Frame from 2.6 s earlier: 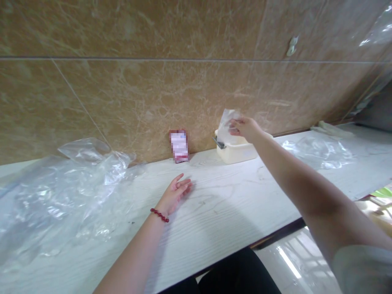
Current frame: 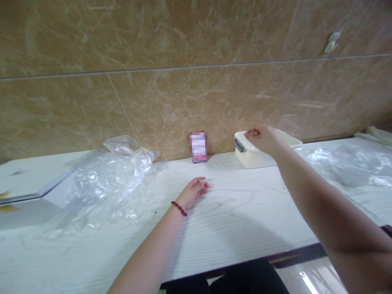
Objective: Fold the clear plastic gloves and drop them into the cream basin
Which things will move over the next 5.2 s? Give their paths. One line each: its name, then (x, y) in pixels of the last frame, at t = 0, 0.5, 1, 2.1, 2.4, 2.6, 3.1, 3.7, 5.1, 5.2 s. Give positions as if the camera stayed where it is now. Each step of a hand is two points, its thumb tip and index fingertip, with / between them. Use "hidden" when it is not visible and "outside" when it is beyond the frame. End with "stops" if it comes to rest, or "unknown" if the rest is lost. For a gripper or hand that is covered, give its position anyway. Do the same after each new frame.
clear plastic glove: hidden hidden hidden (132, 163) (121, 158) (123, 161) (177, 170) (193, 193) (211, 207) (206, 186)
left hand: (205, 183)/(205, 179) (205, 184)/(206, 179) (196, 182)/(197, 177) (130, 154)/(127, 155) (112, 137)/(112, 139) (116, 139)/(115, 142) (166, 156)/(167, 161) (178, 183)/(181, 182) (198, 183)/(195, 182) (197, 173)/(192, 172)
right hand: (247, 136)/(247, 137) (207, 178)/(206, 179) (209, 177)/(208, 178) (210, 175)/(209, 177) (211, 175)/(210, 177) (210, 176)/(209, 178) (201, 194)/(200, 181) (209, 185)/(206, 185) (214, 173)/(215, 175) (215, 165)/(215, 165)

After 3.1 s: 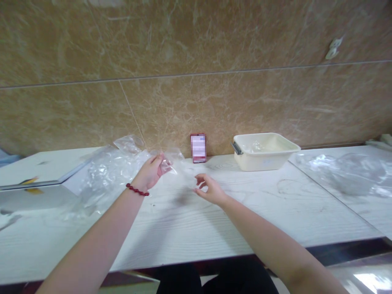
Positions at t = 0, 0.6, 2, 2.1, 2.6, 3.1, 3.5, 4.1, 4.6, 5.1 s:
clear plastic glove: (173, 167) (188, 190) (204, 204) (201, 184) (200, 151) (198, 181) (200, 197) (199, 185) (205, 186) (208, 186)
left hand: (164, 154)/(165, 158) (174, 179)/(178, 179) (193, 180)/(191, 180) (193, 171)/(189, 171) (187, 142)/(184, 141) (189, 196)/(193, 193) (184, 220)/(189, 215) (200, 183)/(200, 176) (206, 188)/(201, 179) (207, 188)/(201, 179)
right hand: (195, 191)/(195, 179) (203, 183)/(199, 182) (209, 173)/(210, 175) (211, 166)/(212, 166) (214, 139)/(211, 140) (217, 196)/(209, 190) (222, 224)/(214, 213) (201, 203)/(200, 192) (213, 186)/(216, 177) (230, 179)/(230, 173)

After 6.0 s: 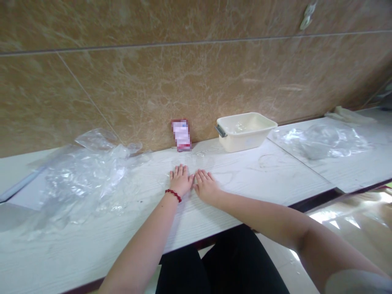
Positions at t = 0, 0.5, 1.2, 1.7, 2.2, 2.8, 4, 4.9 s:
clear plastic glove: (193, 175) (191, 177) (186, 181) (184, 182) (185, 182) (186, 184) (184, 184) (188, 186)
left hand: (192, 175)/(186, 167) (195, 182)/(189, 171) (166, 177)/(161, 168) (164, 176)/(162, 177) (164, 172)/(161, 172) (174, 188)/(170, 183) (171, 172)/(166, 169) (174, 186)/(176, 179)
right hand: (195, 186)/(196, 174) (199, 177)/(202, 166) (193, 164)/(199, 154) (172, 187)/(175, 174) (172, 187)/(176, 172) (178, 183)/(178, 174) (180, 179)/(173, 166) (189, 179)/(184, 183)

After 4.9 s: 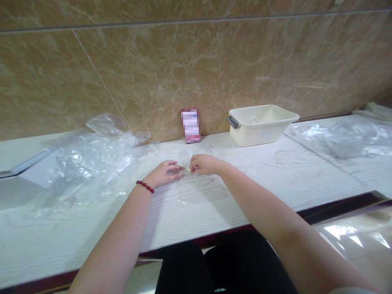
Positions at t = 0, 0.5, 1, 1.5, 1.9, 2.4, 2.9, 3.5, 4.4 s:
clear plastic glove: (196, 176) (198, 176) (198, 176) (199, 176) (201, 174) (207, 169) (208, 168) (205, 167) (206, 171)
left hand: (181, 175)/(183, 169) (182, 179)/(185, 169) (182, 182)/(182, 169) (180, 182)/(182, 164) (184, 174)/(184, 163) (198, 159)/(198, 157) (204, 153)/(204, 152) (192, 157)/(196, 150) (205, 167)/(203, 166)
right hand: (197, 170)/(191, 173) (200, 169)/(196, 171) (201, 174)/(196, 168) (209, 154)/(205, 151) (222, 154)/(226, 152) (219, 153)/(218, 151) (210, 146)/(210, 148) (212, 160)/(206, 151) (215, 169)/(208, 160)

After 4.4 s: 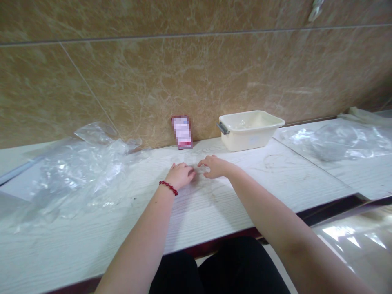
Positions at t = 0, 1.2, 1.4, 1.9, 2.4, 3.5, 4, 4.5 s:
clear plastic glove: (195, 178) (195, 178) (194, 177) (189, 179) (189, 179) (191, 211) (190, 205) (189, 191)
left hand: (195, 173)/(194, 173) (198, 176)/(196, 168) (196, 174)/(193, 167) (173, 165)/(179, 161) (160, 194)/(166, 189) (172, 237)/(179, 232) (175, 233)/(182, 223) (175, 183)/(175, 186)
right hand: (205, 175)/(198, 166) (208, 177)/(204, 164) (208, 176)/(204, 163) (211, 164)/(206, 163) (214, 204)/(211, 204) (224, 231)/(215, 220) (216, 216)/(205, 212) (204, 180)/(205, 182)

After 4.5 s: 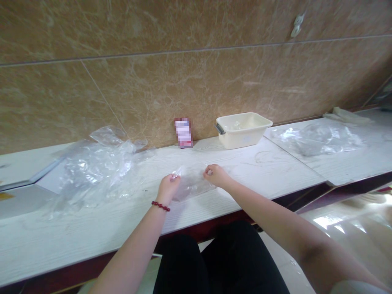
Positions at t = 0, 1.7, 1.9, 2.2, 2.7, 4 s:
clear plastic glove: (192, 183) (192, 172) (193, 172) (199, 169) (200, 167) (195, 168)
left hand: (180, 176)/(180, 179) (172, 165)/(173, 162) (174, 167)/(174, 164) (195, 172)/(192, 165) (206, 180)/(206, 171) (202, 177)/(204, 172)
right hand: (204, 174)/(205, 175) (207, 163)/(207, 159) (207, 158)/(208, 154) (208, 150)/(208, 151) (208, 148)/(207, 150) (197, 169)/(193, 166)

